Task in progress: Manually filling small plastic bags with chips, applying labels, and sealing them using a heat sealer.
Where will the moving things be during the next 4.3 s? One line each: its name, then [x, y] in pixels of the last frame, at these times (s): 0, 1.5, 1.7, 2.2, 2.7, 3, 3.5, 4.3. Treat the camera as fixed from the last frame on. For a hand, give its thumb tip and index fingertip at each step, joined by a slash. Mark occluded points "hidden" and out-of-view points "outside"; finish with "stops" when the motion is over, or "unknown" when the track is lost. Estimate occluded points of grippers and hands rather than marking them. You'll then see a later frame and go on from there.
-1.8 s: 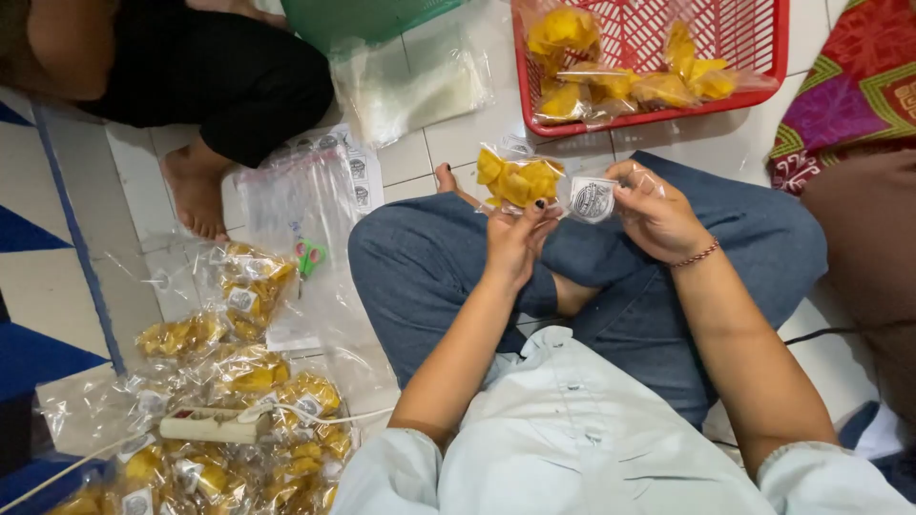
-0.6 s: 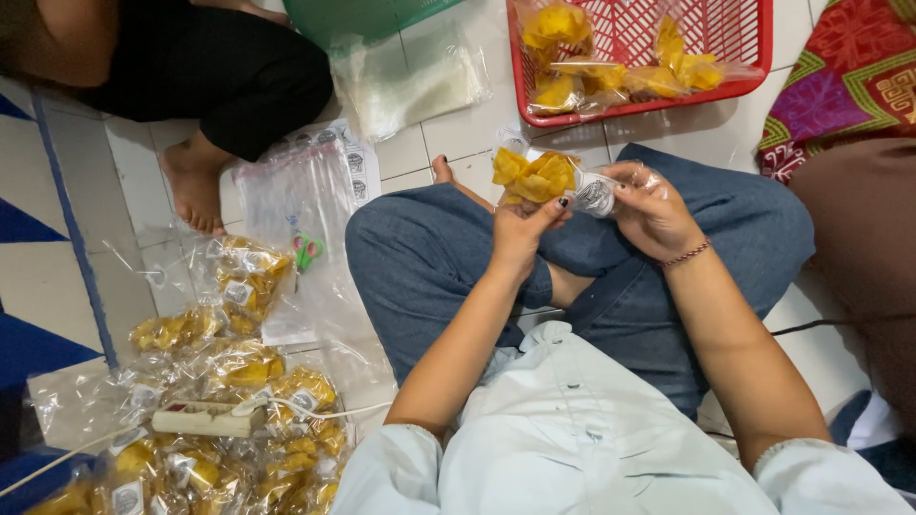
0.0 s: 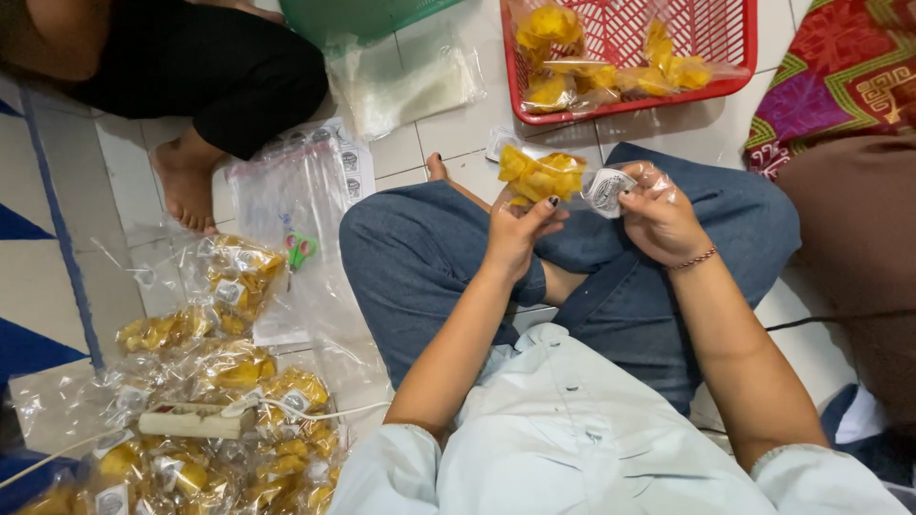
small clear bag of yellow chips: [552, 177] [545, 210] [544, 210] [543, 212] [546, 219] stops
white paper label with black logo: [608, 192] [584, 210] [581, 214] [583, 217] stops
left hand: [553, 199]/[540, 185] [534, 218]/[522, 188] [534, 221]/[522, 191] [534, 220]/[524, 191] [541, 225]/[529, 196] stops
right hand: [618, 192]/[621, 173] [602, 207]/[603, 191] [599, 204]/[598, 190] [600, 215]/[599, 194] [595, 219]/[598, 199] [598, 230]/[596, 198] [599, 233]/[588, 186] [587, 245]/[595, 194]

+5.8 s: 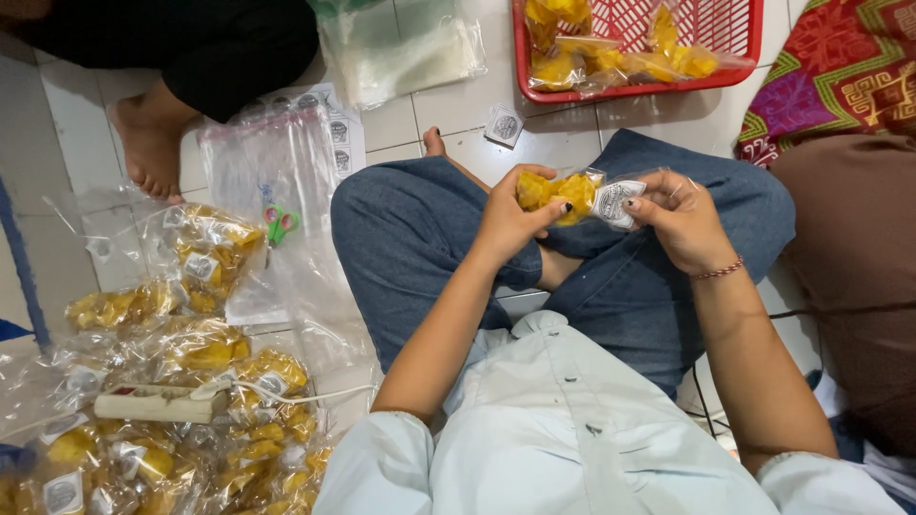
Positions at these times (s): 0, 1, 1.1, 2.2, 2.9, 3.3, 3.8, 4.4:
left hand: [565, 204]/[552, 173] [560, 196]/[550, 170] [562, 197]/[551, 170] [567, 196]/[556, 173] [568, 200]/[558, 177] [572, 205]/[564, 179] [583, 216]/[566, 176] [576, 200]/[552, 167]
right hand: [626, 204]/[632, 188] [629, 201]/[633, 185] [632, 202]/[639, 193] [624, 216]/[633, 172] [628, 215]/[635, 179] [634, 223]/[641, 191] [633, 200]/[637, 180] [632, 198]/[645, 168]

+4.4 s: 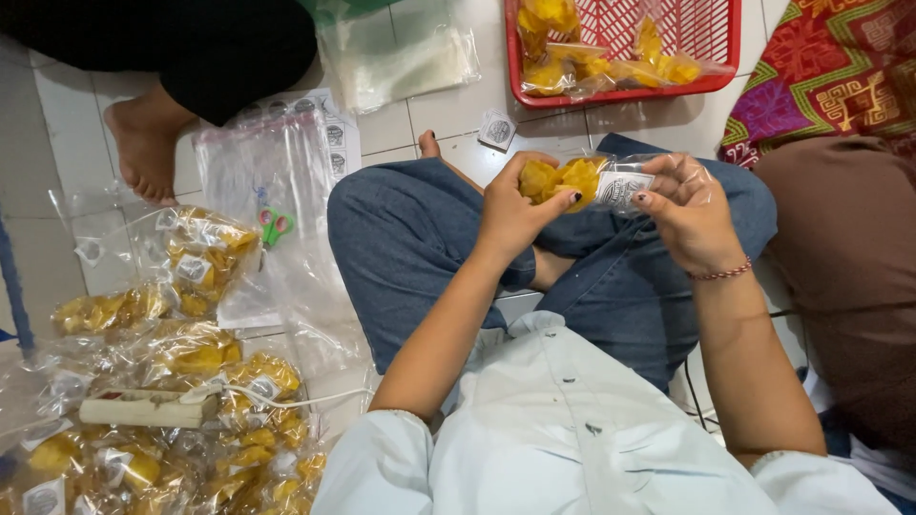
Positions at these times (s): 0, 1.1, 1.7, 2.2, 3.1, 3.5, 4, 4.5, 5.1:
small clear bag of yellow chips: [580, 182] [576, 183] [573, 181] [582, 182] [581, 182] [583, 183] [581, 184] [571, 183] [548, 176]
white paper label with black logo: [623, 190] [622, 192] [615, 191] [620, 191] [619, 185] [612, 180] [603, 184] [586, 185] [553, 182]
left hand: [578, 195]/[554, 163] [570, 195]/[552, 164] [565, 196]/[548, 162] [576, 201]/[560, 163] [555, 179]/[558, 158] [554, 180]/[560, 159] [561, 191]/[566, 164] [553, 190]/[556, 160] [516, 184]/[520, 156]
right hand: [633, 193]/[644, 164] [635, 186]/[643, 165] [631, 184]/[634, 175] [637, 182]/[643, 170] [647, 175]/[663, 156] [629, 188]/[658, 155] [634, 179]/[657, 153] [620, 181]/[643, 147] [638, 184]/[641, 164]

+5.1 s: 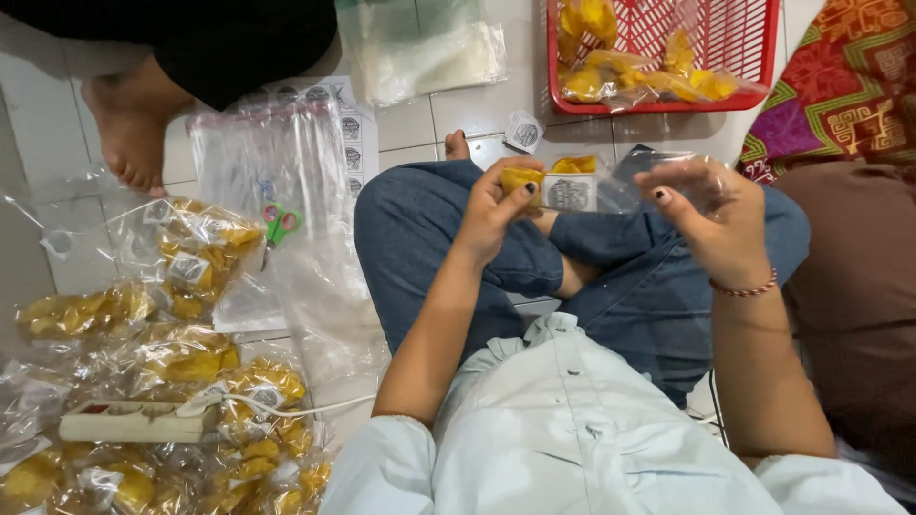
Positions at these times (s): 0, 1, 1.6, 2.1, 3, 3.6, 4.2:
small clear bag of yellow chips: [565, 186] [524, 187] [556, 216] [579, 212] [586, 236] stops
white paper label with black logo: [570, 192] [518, 193] [538, 210] hidden hidden hidden hidden
left hand: [532, 193]/[536, 165] [485, 190]/[482, 172] [515, 198]/[526, 184] [503, 201]/[488, 182] [568, 188]/[577, 193] [544, 190]/[546, 191] [580, 220]/[582, 223]
right hand: [656, 198]/[660, 178] [705, 197]/[711, 200] [655, 222]/[645, 160] [621, 188]/[618, 183] [613, 220]/[610, 229] [615, 213]/[608, 226] [596, 218]/[586, 226]

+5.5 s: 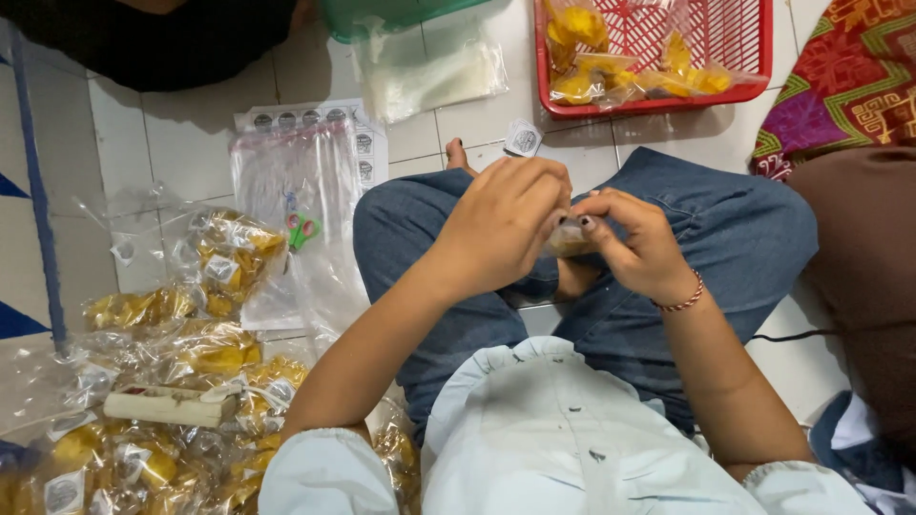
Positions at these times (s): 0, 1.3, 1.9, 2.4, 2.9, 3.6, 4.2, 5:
small clear bag of yellow chips: [570, 237] [579, 231] [556, 226] [541, 213] [537, 225] [556, 219] [568, 199] [569, 199]
left hand: [568, 205]/[558, 200] [567, 202]/[571, 197] [551, 214]/[552, 207] [498, 247]/[503, 120] [515, 193]/[524, 181] [512, 179]/[525, 202] [508, 154]/[519, 120] [543, 226]/[540, 193]
right hand: [583, 218]/[571, 216] [599, 217]/[585, 216] [601, 187]/[589, 199] [565, 197]/[559, 192] [571, 194]/[569, 172] [628, 166]/[621, 136] [588, 192]/[585, 177] [566, 232]/[589, 220]

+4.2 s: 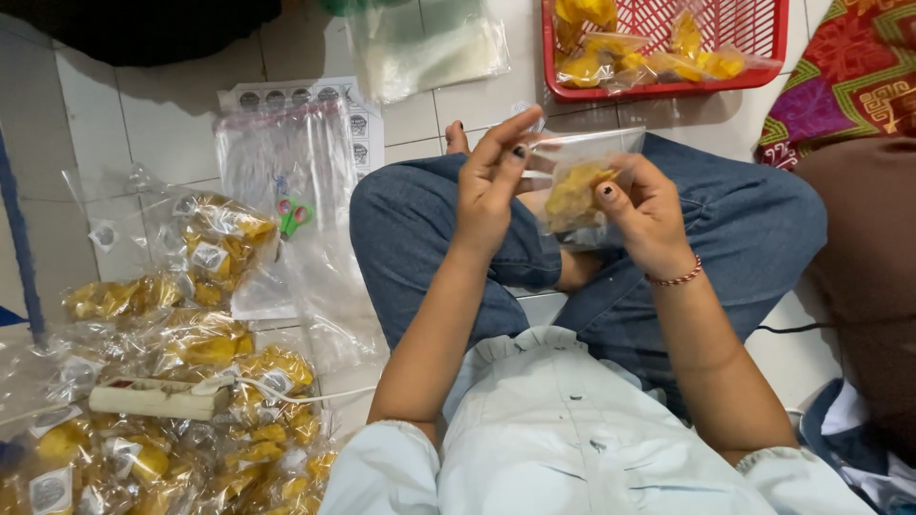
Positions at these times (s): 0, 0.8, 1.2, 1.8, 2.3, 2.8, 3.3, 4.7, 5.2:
small clear bag of yellow chips: [580, 190] [581, 190] [546, 194] [533, 200] [527, 190] [549, 186] [574, 179] hidden [728, 78]
left hand: [520, 143]/[531, 106] [553, 218]/[550, 183] [526, 223]/[521, 192] [507, 237]/[511, 207] [506, 226]/[508, 198] [520, 223]/[536, 191] [532, 202]/[565, 177] [578, 235]/[581, 196] [587, 235]/[587, 196]
right hand: [601, 183]/[599, 167] [579, 225]/[603, 213] [583, 232]/[569, 209] [593, 236]/[578, 228] [589, 210]/[569, 201] [603, 172]/[594, 136] [626, 152]/[604, 145] [730, 13]/outside [656, 4]/[666, 23]

